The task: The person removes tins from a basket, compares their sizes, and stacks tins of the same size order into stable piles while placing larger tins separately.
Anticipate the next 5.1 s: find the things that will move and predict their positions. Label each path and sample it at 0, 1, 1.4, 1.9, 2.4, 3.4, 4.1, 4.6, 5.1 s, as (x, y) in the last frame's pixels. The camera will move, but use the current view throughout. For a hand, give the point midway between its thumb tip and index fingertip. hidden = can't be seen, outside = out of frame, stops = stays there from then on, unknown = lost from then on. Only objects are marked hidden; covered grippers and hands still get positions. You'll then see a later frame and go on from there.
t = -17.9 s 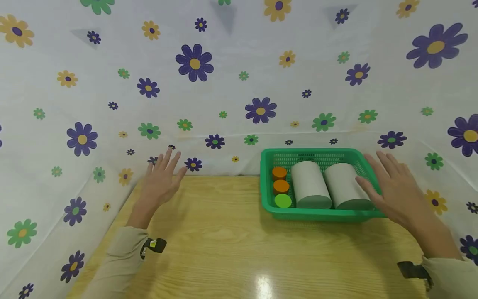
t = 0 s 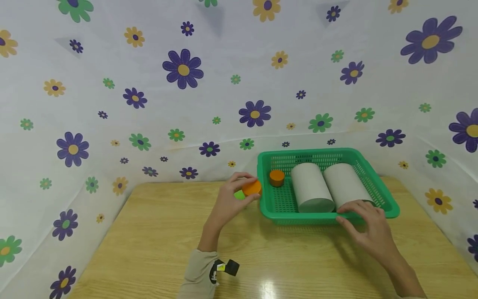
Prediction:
small orange tin: (252, 189) (237, 187) (237, 189) (237, 193) stops
left hand: (259, 186) (243, 184) (241, 184) (243, 188) (243, 189) (241, 183) (258, 188) (272, 185) (287, 180)

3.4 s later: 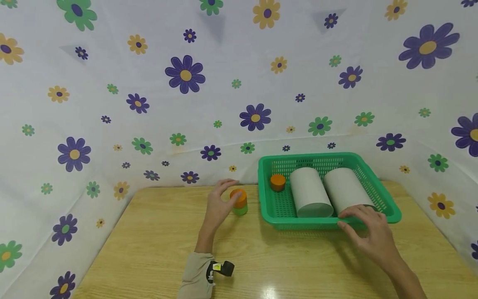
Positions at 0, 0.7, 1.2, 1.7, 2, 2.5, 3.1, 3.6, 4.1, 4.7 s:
left hand: (242, 186) (259, 191) (273, 188) (287, 183) stops

